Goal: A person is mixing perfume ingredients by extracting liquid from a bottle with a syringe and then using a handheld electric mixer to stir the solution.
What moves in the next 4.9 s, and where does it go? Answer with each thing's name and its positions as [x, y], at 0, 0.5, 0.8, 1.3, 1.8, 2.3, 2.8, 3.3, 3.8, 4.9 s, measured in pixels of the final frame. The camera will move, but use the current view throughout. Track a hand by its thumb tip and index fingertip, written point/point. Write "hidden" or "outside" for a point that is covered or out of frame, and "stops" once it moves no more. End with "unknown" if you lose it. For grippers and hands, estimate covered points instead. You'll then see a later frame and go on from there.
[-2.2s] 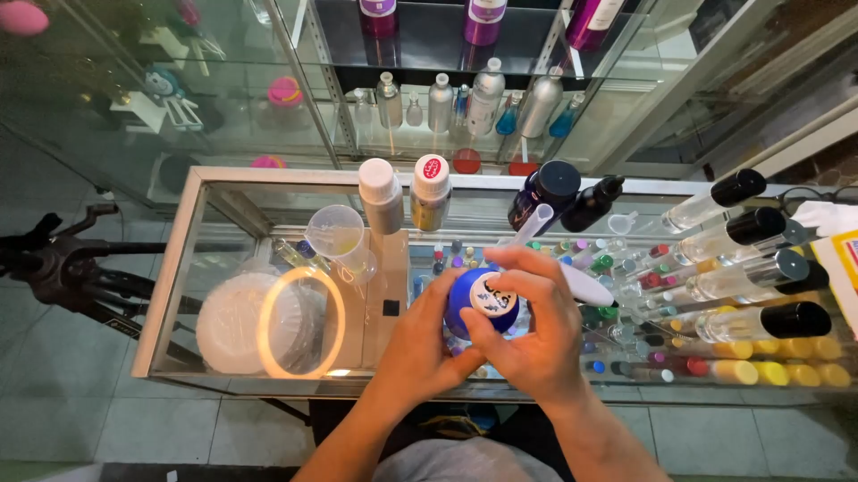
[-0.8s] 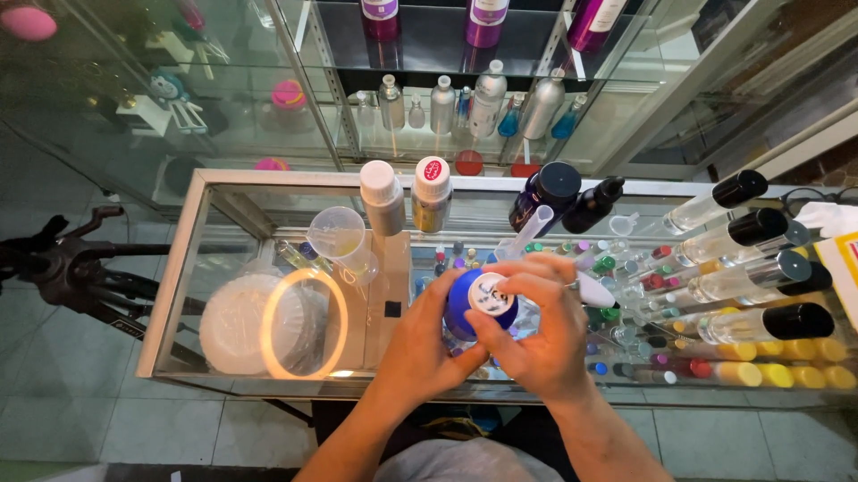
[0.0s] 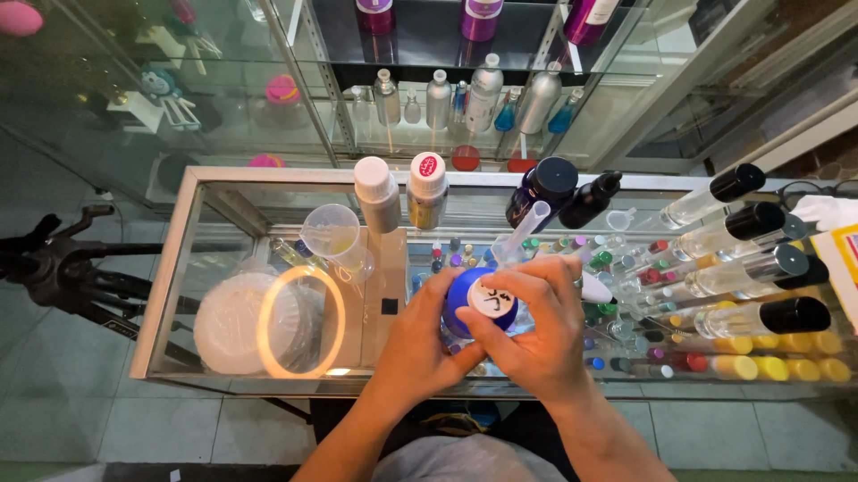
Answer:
blue bottle: [472, 303] [466, 301] [467, 300] [461, 302] [449, 262] [471, 215] [476, 205] [483, 198] stops
white cap with black writing: [492, 296] [485, 292] [486, 292] [478, 291] [460, 240] [485, 181] [489, 168] stops
slim clear measuring cylinder: [526, 229] [526, 229] [526, 229] [526, 229] [526, 229] [526, 229] [526, 229] [526, 229] [524, 231] [472, 317]
left hand: [489, 340]/[461, 271] [487, 338]/[460, 271] [489, 339]/[459, 270] [486, 339]/[447, 274] [460, 316]/[422, 273] [462, 320]/[439, 321] [462, 320]/[442, 323] [462, 320]/[443, 323] [467, 321]/[451, 312] [473, 330]/[468, 315]
right hand: [462, 307]/[490, 280] [470, 309]/[477, 281] [474, 309]/[483, 284] [478, 310]/[477, 288] [460, 256]/[449, 224] [479, 199]/[479, 164] [484, 184]/[486, 146] [478, 189]/[487, 125] [535, 232]/[527, 200] [549, 218]/[568, 180]

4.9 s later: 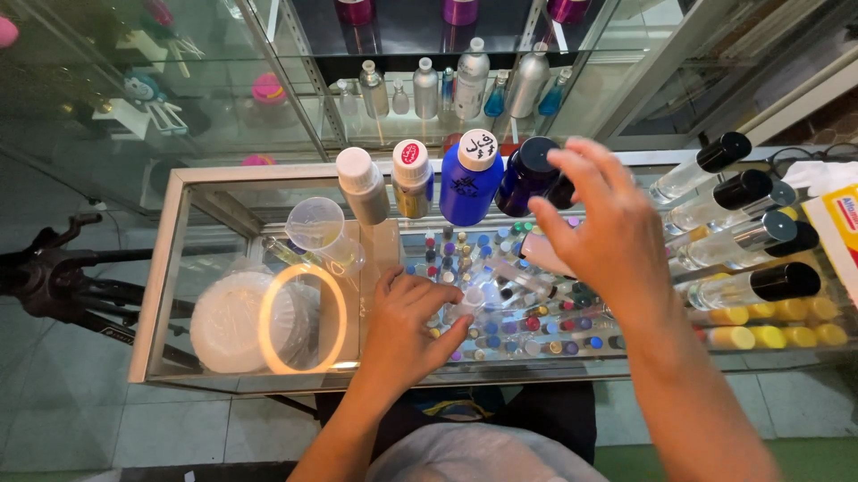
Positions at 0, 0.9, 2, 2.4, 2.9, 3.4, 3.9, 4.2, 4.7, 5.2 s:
dark purple jar: [523, 182] [523, 182] [523, 182] [523, 182] [514, 185] [480, 242] [451, 253] stops
black jar lid: [539, 155] [539, 155] [539, 155] [539, 155] [538, 165] [501, 223] [466, 237] stops
slim clear measuring cylinder: [464, 303] [467, 315] [472, 313] [474, 316] stops
left hand: [466, 316]/[460, 301] [478, 330]/[467, 307] [477, 327]/[467, 308] [480, 333]/[468, 310] [475, 331]/[467, 310] [475, 332]/[468, 314] [436, 312]/[429, 283] [478, 292]/[439, 225] [482, 274]/[447, 227] [480, 275]/[445, 224]
right hand: [534, 198]/[551, 159] [527, 255]/[526, 245] [541, 288]/[548, 285] [533, 202]/[552, 148] [525, 180]/[540, 137] [492, 250]/[504, 195] [457, 270]/[463, 204] [449, 261]/[451, 217] [437, 250]/[453, 217] [447, 254]/[444, 223]

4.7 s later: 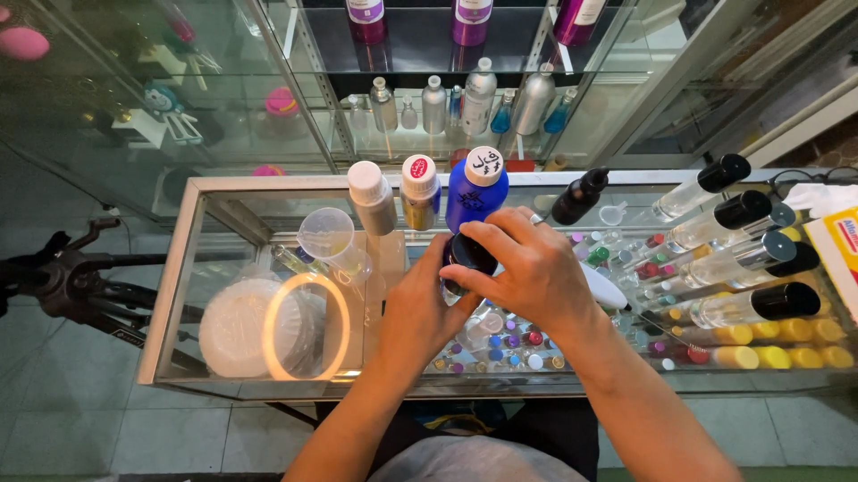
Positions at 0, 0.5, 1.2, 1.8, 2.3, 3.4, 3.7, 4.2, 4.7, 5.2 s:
black jar lid: [473, 253] [471, 252] [472, 251] [471, 249] [474, 252] [514, 242] stops
clear syringe with long needle: hidden hidden hidden hidden hidden hidden hidden hidden [560, 275] [622, 231]
right hand: [444, 262]/[459, 229] [454, 265]/[452, 235] [462, 270]/[460, 223] [461, 266]/[465, 220] [463, 275]/[457, 222] [518, 256]/[526, 247] [518, 254]/[524, 238] [531, 289]/[526, 264] [594, 251]/[599, 207] [639, 234]/[724, 196]

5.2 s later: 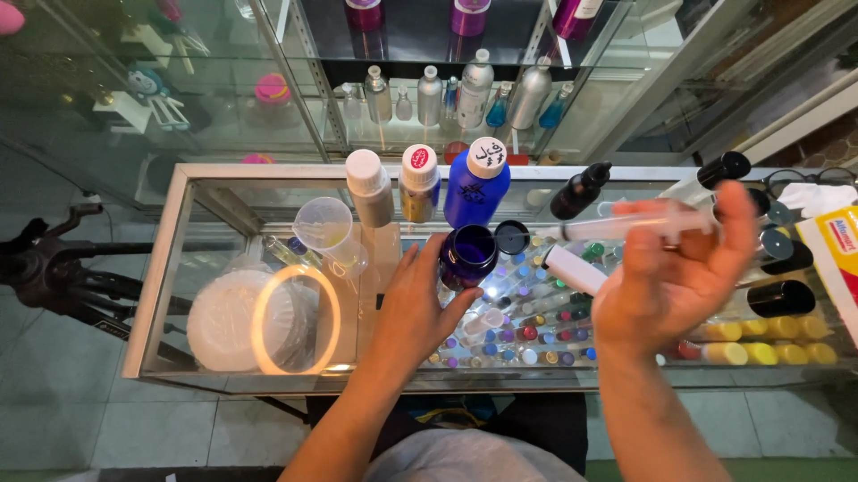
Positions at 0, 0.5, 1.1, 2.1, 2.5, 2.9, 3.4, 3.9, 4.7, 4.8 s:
clear syringe with long needle: [630, 226] [597, 208] [586, 203] [584, 198] [584, 196] [586, 194] stops
right hand: [643, 230]/[730, 193] [647, 194]/[599, 177] [631, 185]/[588, 203] [623, 175]/[576, 201] [635, 172]/[579, 200] [639, 169]/[579, 198] [647, 165]/[578, 202] [649, 164]/[575, 204] stops

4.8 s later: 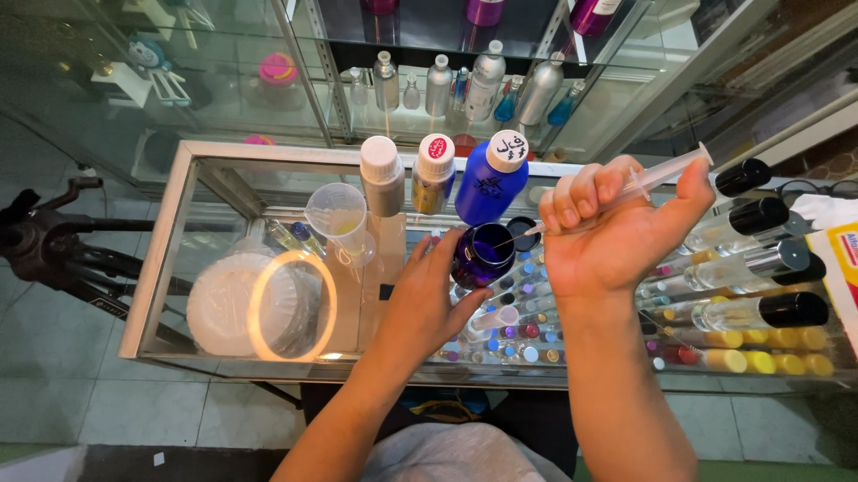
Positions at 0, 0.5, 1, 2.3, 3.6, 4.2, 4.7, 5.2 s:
slim clear measuring cylinder: [495, 319] [495, 319] [495, 319] [495, 319] [481, 302] [485, 300] stops
clear syringe with long needle: [623, 191] [647, 185] [667, 183] [688, 189] [721, 205] [720, 227] [721, 204] [720, 202]
left hand: [489, 293]/[465, 229] [486, 289]/[463, 229] [483, 286]/[461, 228] [451, 335]/[443, 280] [481, 315]/[477, 301] [481, 317]/[478, 299] [483, 324]/[479, 306] [485, 327]/[480, 310]
right hand: [696, 163]/[607, 205] [621, 200]/[629, 169] [635, 192]/[737, 147] [667, 192]/[822, 178] [710, 202]/[832, 191] [715, 216]/[828, 195] [729, 202]/[843, 178] [725, 199]/[843, 174]

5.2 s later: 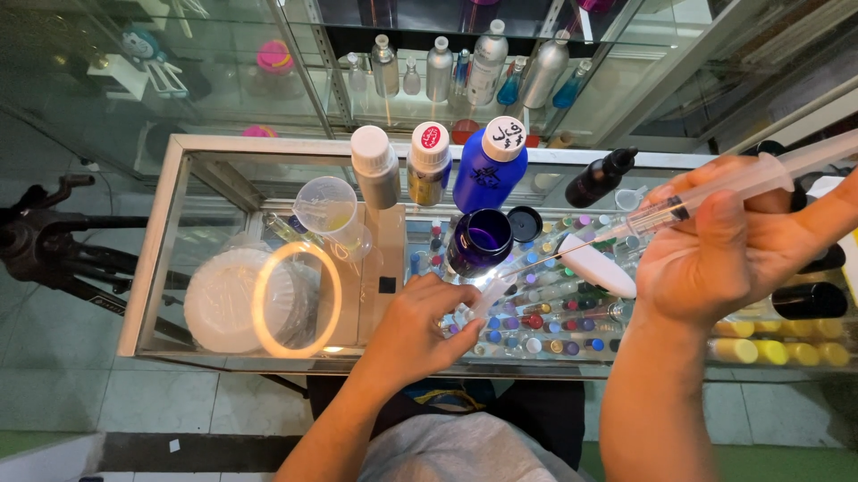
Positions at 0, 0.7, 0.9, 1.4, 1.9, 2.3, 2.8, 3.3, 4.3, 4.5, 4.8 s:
left hand: [483, 322]/[479, 305] [483, 327]/[464, 301] [483, 326]/[455, 296] [482, 323]/[453, 306] [481, 319]/[477, 300] stops

